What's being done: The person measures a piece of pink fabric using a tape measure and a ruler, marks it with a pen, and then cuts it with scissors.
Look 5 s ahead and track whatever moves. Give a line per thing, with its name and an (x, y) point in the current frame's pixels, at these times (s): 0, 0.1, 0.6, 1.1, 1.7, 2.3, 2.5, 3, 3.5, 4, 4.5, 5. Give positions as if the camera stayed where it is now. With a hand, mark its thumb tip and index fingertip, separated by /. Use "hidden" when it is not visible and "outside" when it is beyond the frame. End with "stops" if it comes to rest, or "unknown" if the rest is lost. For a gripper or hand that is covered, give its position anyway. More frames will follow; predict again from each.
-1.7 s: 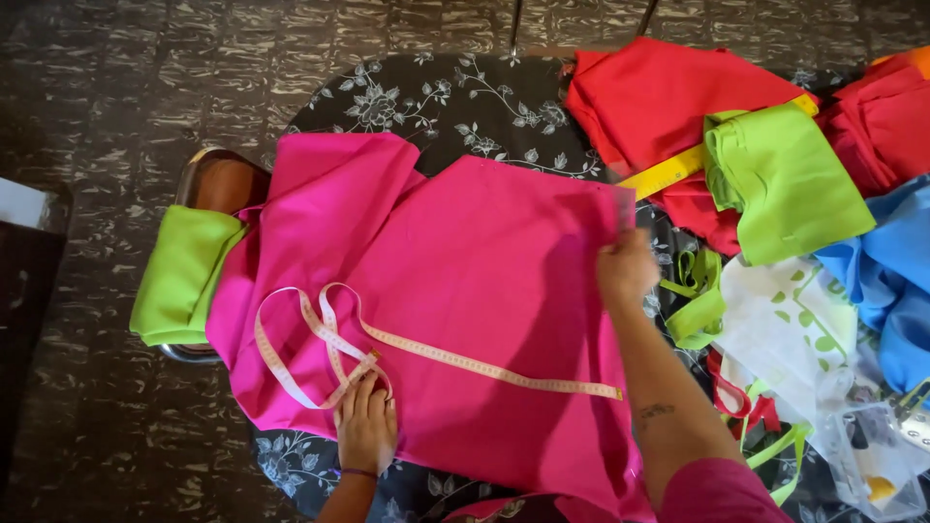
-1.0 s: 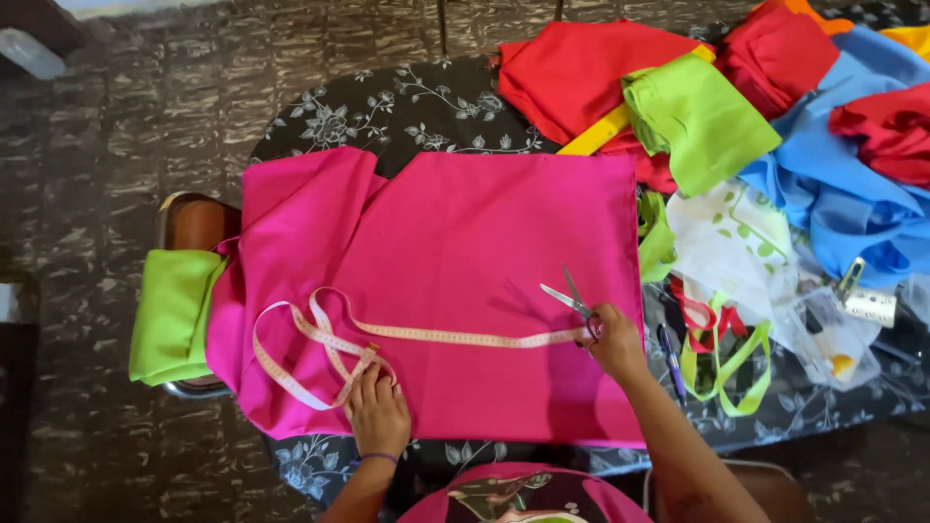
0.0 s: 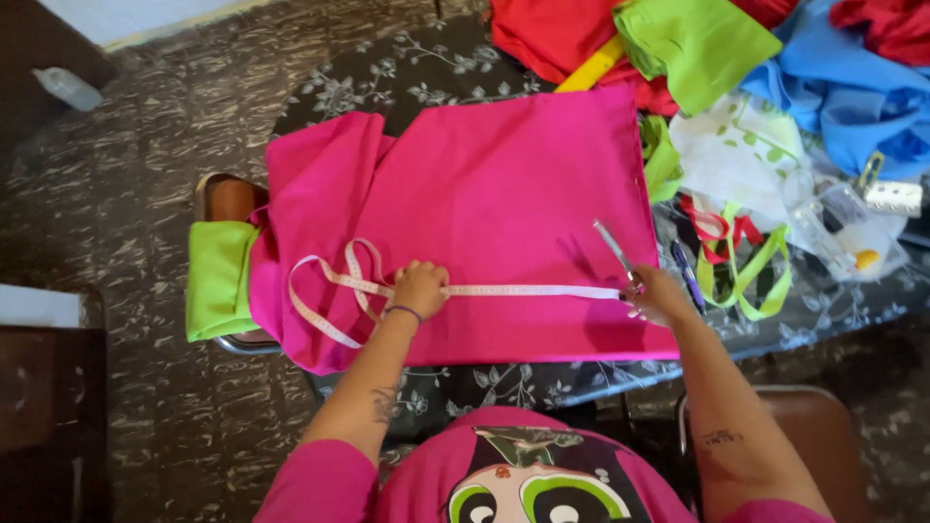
pale pink tape measure: (453, 291) (454, 300) (473, 326) (472, 332) (467, 335) (448, 333) (444, 336) (440, 338) (441, 338) (439, 345) (437, 346) (430, 344)
metal scissors: (625, 264) (643, 266) (710, 304) (712, 309) (712, 310) (698, 309) (695, 305) (685, 309) stops
left hand: (446, 295)/(443, 286) (447, 302)/(442, 293) (463, 325)/(463, 319) (461, 340)/(462, 328) (452, 340)/(454, 337) (441, 335)/(443, 324) (435, 333)/(434, 330) (427, 334)/(429, 332) (428, 335)/(430, 333) (428, 343)/(429, 340) (430, 345)/(428, 342) (446, 366)/(458, 353)
right hand: (624, 296)/(630, 290) (632, 300)/(637, 294) (668, 335)/(676, 329) (671, 338)/(686, 333) (663, 344)/(679, 338) (663, 343)/(687, 343) stops

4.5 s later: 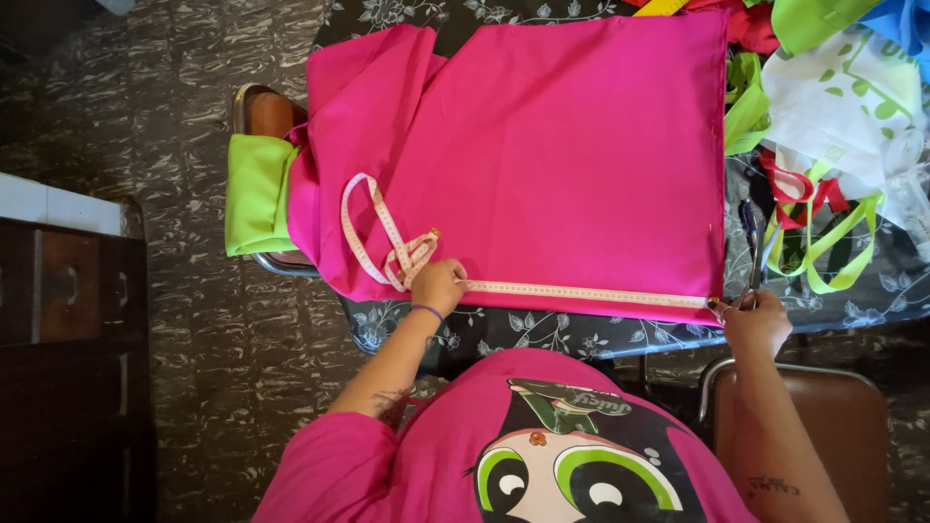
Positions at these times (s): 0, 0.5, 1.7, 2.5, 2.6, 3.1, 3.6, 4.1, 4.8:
pale pink tape measure: (474, 285) (466, 282) (462, 283) (478, 285) (481, 284) (502, 287) (514, 288) (510, 290) (495, 288)
metal scissors: (757, 266) (759, 265) (762, 265) (812, 240) (813, 239) (809, 256) stops
purple pen: (748, 227) (748, 227) (748, 227) (748, 227) (748, 227) (762, 234) (772, 316) (728, 317) (726, 308)
left hand: (467, 283)/(465, 279) (482, 305)/(496, 294) (491, 315)/(508, 305) (491, 319)/(512, 307) (491, 320)/(513, 306) (498, 294)/(500, 286) (495, 297)/(493, 286) (493, 294)/(493, 289) (487, 288)/(486, 281)
right hand: (716, 305)/(739, 310) (715, 304)/(741, 309) (718, 305)/(741, 309) (800, 295)/(806, 284) (809, 299)/(806, 286) (756, 271)/(776, 267) (760, 312)/(744, 289) (723, 304)/(736, 303) (721, 307)/(737, 298)

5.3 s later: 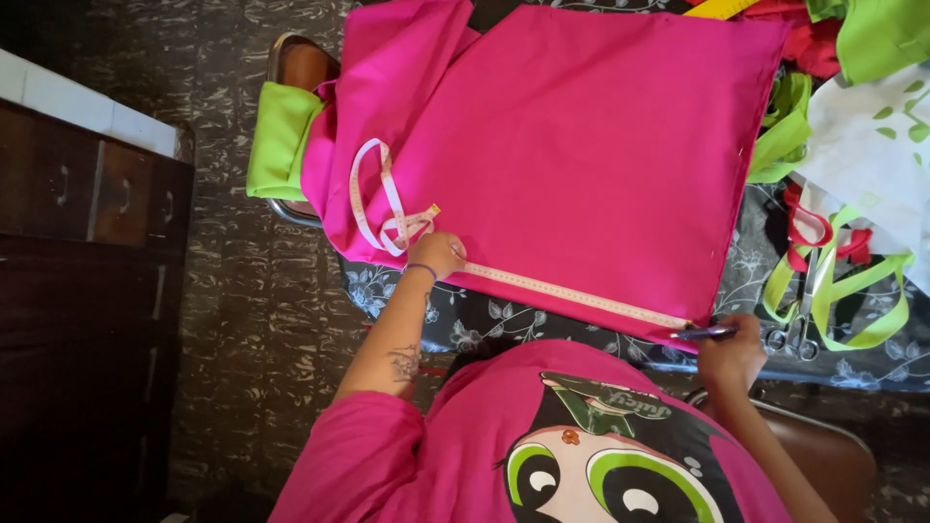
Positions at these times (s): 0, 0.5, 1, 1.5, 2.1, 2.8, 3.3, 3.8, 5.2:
pale pink tape measure: (472, 269) (468, 268) (465, 265) (456, 263) (459, 263) (468, 267) (491, 221) (494, 210) (490, 213)
purple pen: (703, 334) (698, 332) (564, 262) (519, 263) (555, 271) (672, 335) (733, 278) (726, 271) (542, 206)
left hand: (466, 262)/(465, 260) (460, 263)/(459, 259) (458, 258)/(459, 257) (454, 261)/(451, 256) (454, 257)/(454, 258) (464, 264)/(462, 261) (479, 223)/(481, 220) (487, 214)/(487, 209) (484, 208)/(483, 206)
right hand: (713, 342)/(722, 326) (703, 337)/(720, 327) (534, 244)/(525, 271) (492, 266)/(494, 258) (525, 258)/(523, 253) (674, 327)/(680, 312) (720, 272)/(745, 266) (710, 273)/(745, 268) (521, 210)/(520, 203)

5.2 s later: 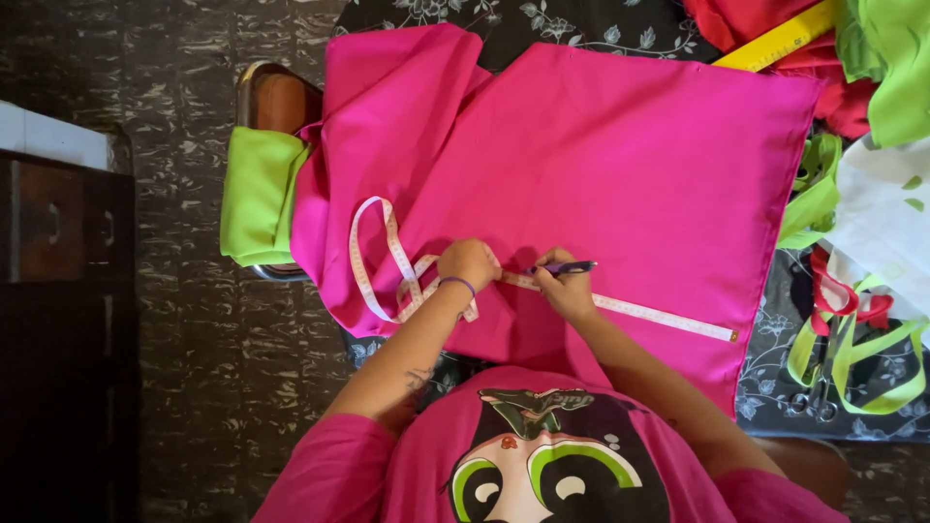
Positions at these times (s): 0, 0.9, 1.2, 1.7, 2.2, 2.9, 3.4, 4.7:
pale pink tape measure: (507, 278) (509, 276) (509, 277) (509, 277) (510, 275) (532, 166) (539, 154) (539, 154)
purple pen: (562, 269) (552, 289) (550, 290) (689, 296) (738, 314) (789, 183) (813, 181) (814, 183)
left hand: (501, 273)/(498, 269) (503, 272)/(499, 269) (503, 273)/(499, 270) (502, 272)/(497, 267) (502, 271)/(498, 268) (526, 167)/(525, 163) (534, 156)/(531, 154) (543, 145)/(531, 148)
right hand: (538, 270)/(537, 262) (524, 295)/(528, 283) (523, 294)/(526, 284) (681, 297)/(685, 290) (719, 329)/(733, 327) (758, 200)/(769, 203) (759, 199)/(784, 204) (760, 196)/(786, 209)

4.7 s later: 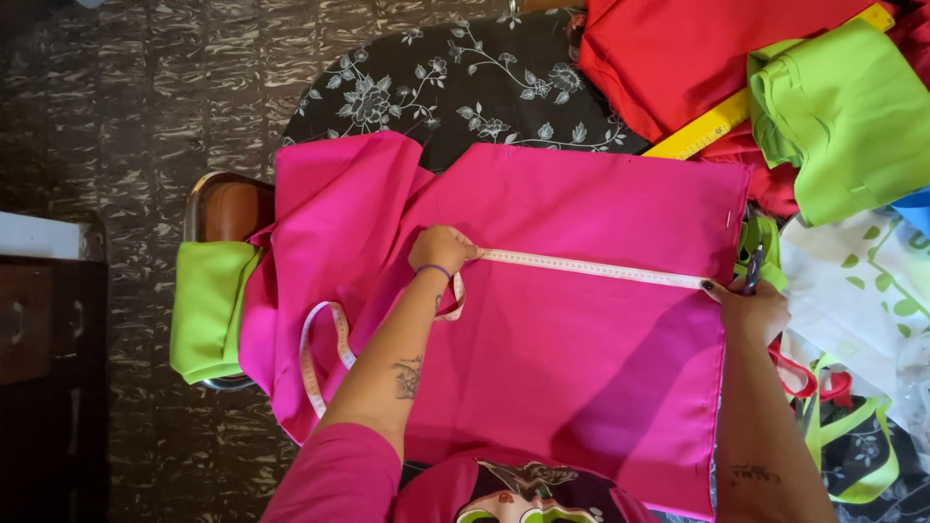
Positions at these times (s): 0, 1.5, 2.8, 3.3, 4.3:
pale pink tape measure: (485, 254) (483, 252) (490, 254) (494, 238) (500, 170)
purple pen: (754, 269) (538, 231) (706, 276) (708, 282) (760, 189)
left hand: (484, 251)/(473, 255) (474, 257)/(472, 250) (482, 255)/(476, 251) (479, 235)/(480, 231) (504, 168)/(489, 165)
right hand: (705, 281)/(732, 293) (513, 236)/(517, 233) (692, 301)/(707, 278) (705, 296)/(711, 280) (726, 199)/(752, 205)

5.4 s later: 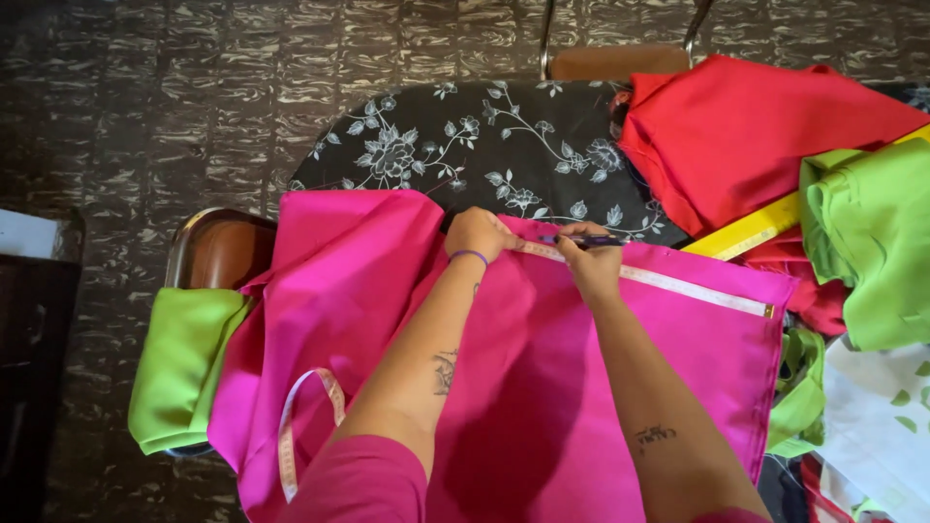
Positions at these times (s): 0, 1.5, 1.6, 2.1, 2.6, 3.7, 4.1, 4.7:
pale pink tape measure: (520, 245) (473, 333) (479, 351) (482, 371) (477, 358) (412, 384) (395, 418) (402, 427)
purple pen: (583, 240) (693, 241) (690, 249) (700, 196) hidden outside outside outside
long yellow ruler: (779, 216) (779, 216) (785, 212) (810, 116) hidden outside outside outside
left hand: (519, 246)/(513, 243) (531, 366)/(525, 371) (536, 422)/(534, 420) (541, 448)/(545, 416) (541, 449)/(545, 413) (306, 432)/(312, 398) (331, 471)/(306, 433) (438, 499)/(450, 467)
right hand: (557, 239)/(561, 231) (718, 253)/(695, 228) (721, 259)/(687, 231) (715, 197)/(706, 163) unknown

